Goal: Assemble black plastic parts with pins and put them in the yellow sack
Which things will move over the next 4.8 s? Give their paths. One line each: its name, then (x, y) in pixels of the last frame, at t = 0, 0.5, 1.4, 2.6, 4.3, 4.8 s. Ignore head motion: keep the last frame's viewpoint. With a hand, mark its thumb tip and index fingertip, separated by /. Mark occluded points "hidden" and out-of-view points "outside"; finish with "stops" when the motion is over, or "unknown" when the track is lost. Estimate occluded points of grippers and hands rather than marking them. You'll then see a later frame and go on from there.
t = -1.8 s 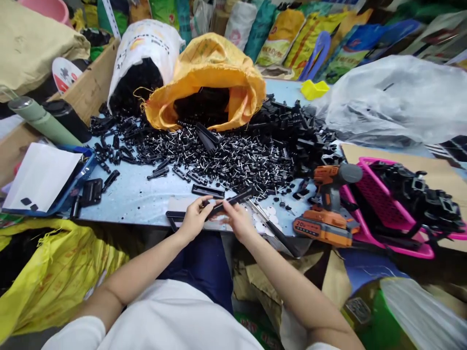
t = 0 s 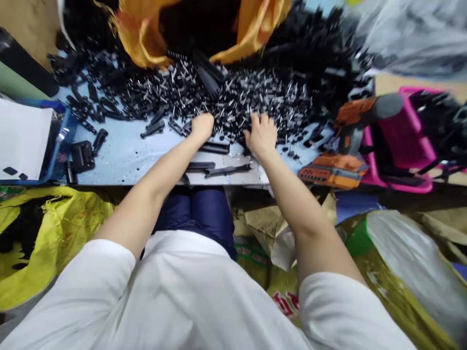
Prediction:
black plastic bar housing: (200, 166) (200, 166) (197, 168) (184, 171) (202, 172) (204, 174)
long black plastic arm: (228, 170) (228, 170) (228, 170) (228, 170) (228, 170) (218, 181)
left hand: (206, 121)/(207, 122) (190, 127)/(189, 134) (185, 166)/(183, 163) (190, 180)/(185, 183) (203, 181)/(203, 172) (204, 179)/(196, 172)
right hand: (243, 128)/(249, 120) (252, 118)/(258, 120) (217, 161)/(214, 164) (183, 176)/(175, 164) unknown

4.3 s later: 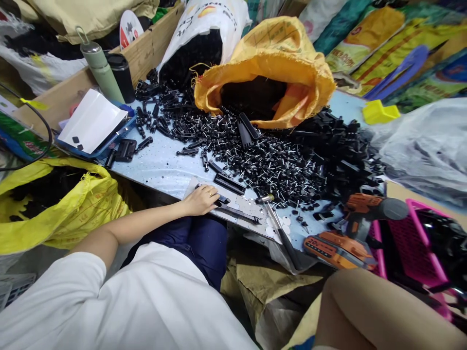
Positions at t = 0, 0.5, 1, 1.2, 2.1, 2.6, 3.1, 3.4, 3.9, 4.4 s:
black plastic bar housing: (217, 198) (217, 202) (216, 252) (222, 204) (209, 164) stops
long black plastic arm: (239, 214) (230, 212) (240, 260) hidden hidden hidden hidden hidden hidden hidden
black plastic slotted bar: (229, 185) (229, 185) (229, 185) (230, 182) (207, 168) stops
black plastic bar housing: hidden hidden hidden hidden (225, 185) (230, 199) (220, 192) (222, 200) (219, 193) (216, 204)
short black plastic lever: hidden hidden hidden (188, 149) (191, 144) (203, 183) (212, 187) (211, 187) hidden hidden
left hand: (216, 207)/(219, 198) (218, 205)/(212, 197) (204, 246)/(222, 230) (211, 223)/(217, 198) (197, 146)/(192, 144) (203, 186)/(207, 180) (212, 190)/(217, 181) (213, 189)/(219, 181) (214, 184)/(222, 175) (213, 197)/(224, 198)

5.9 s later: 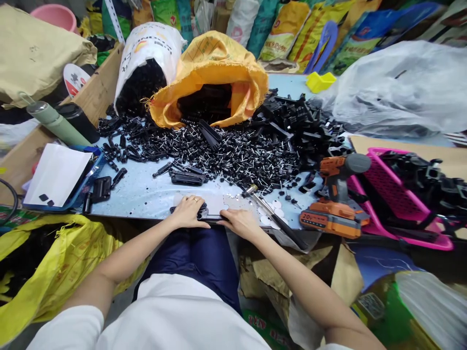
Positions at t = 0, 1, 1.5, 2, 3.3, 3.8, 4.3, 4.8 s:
black plastic bar housing: (188, 208) (202, 206) (190, 205) (190, 204) (201, 226) (209, 223) hidden hidden
long black plastic arm: (212, 219) (210, 212) (210, 212) (210, 212) (214, 229) hidden hidden hidden
short black plastic lever: hidden hidden hidden hidden hidden (113, 178) (113, 178) (129, 171)
left hand: (209, 227)/(204, 205) (225, 180)/(226, 182) (173, 196)/(171, 195) (174, 205)/(175, 201) (194, 219)/(187, 221) (201, 237)/(203, 206) (195, 174)/(191, 160) (136, 174)/(133, 172)
right hand: (219, 222)/(224, 218) (231, 185)/(230, 185) (210, 206)/(209, 208) (204, 202)/(204, 200) (216, 243)/(227, 227) (196, 190)/(194, 180) (203, 133)/(209, 130) (209, 133)/(213, 125)

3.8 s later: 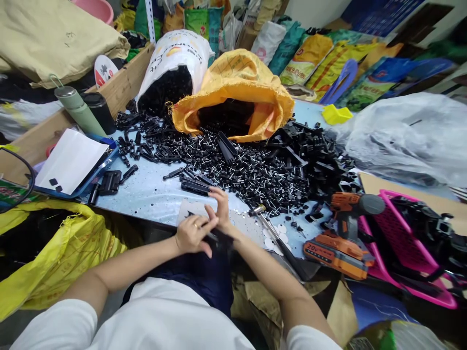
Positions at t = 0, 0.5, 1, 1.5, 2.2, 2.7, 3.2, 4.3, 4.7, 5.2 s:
black plastic bar housing: hidden (221, 141) (230, 142) (215, 216) (186, 233) (174, 170) (157, 182) (224, 206) (222, 198) (207, 214)
short black plastic lever: (128, 174) (128, 174) (145, 171) (200, 209) hidden hidden hidden hidden hidden hidden
left hand: (212, 255)/(217, 221) (208, 185)/(205, 170) (149, 174)/(146, 171) (206, 209)/(209, 198) (215, 182)/(218, 173) unknown
right hand: (211, 204)/(210, 193) (222, 145)/(228, 143) (232, 148)/(236, 141) (216, 213)/(213, 197) (201, 229)/(195, 218) (177, 178)/(180, 157) (166, 184)/(172, 153) (217, 213)/(217, 189) (218, 203)/(218, 185) (297, 151)/(299, 150)

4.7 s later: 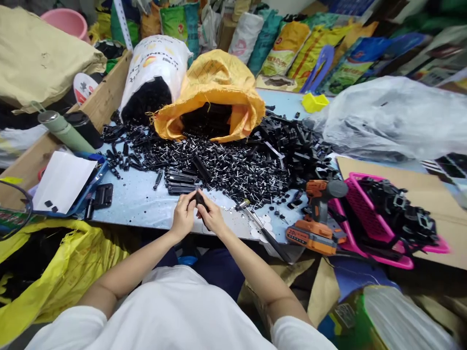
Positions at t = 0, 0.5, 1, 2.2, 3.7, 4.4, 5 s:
black plastic bar housing: (201, 201) (194, 215) (187, 215) (184, 216) (193, 213) (194, 215) (198, 220)
long black plastic arm: hidden (274, 142) (255, 188) (212, 222) (205, 224) stops
left hand: (192, 203)/(195, 192) (199, 216)/(205, 213) (213, 211)/(213, 199) (203, 229)/(199, 218) (177, 208)/(181, 201) (181, 214)/(185, 207) (200, 212)/(193, 216)
right hand: (199, 205)/(199, 189) (270, 147)/(273, 145) (255, 175)/(246, 181) (205, 227)/(210, 224) (246, 185)/(247, 183) (207, 216)/(206, 217) (216, 226)/(225, 226)

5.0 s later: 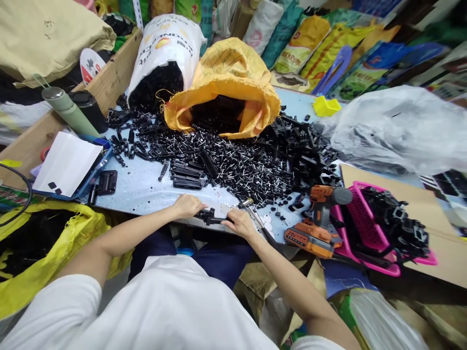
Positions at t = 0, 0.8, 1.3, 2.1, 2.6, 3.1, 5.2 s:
black plastic bar housing: (203, 214) (194, 225) (193, 233) (196, 211) (193, 213) (182, 209) (202, 206)
short black plastic lever: hidden hidden hidden (181, 200) (176, 212) hidden (179, 197)
long black plastic arm: (217, 221) (228, 223) (220, 225) (229, 212) (215, 222) (229, 217) (229, 217)
left hand: (206, 207)/(198, 210) (203, 213)/(207, 222) (198, 230)/(199, 230) (183, 189)/(189, 194) (180, 207)/(178, 203) (184, 215)/(178, 215) (172, 199)/(166, 198)
right hand: (221, 221)/(229, 222) (225, 212)/(228, 231) (221, 219)/(224, 236) (226, 202)/(228, 221) (207, 212)/(208, 206) (178, 203)/(181, 204) (205, 214)/(207, 202)

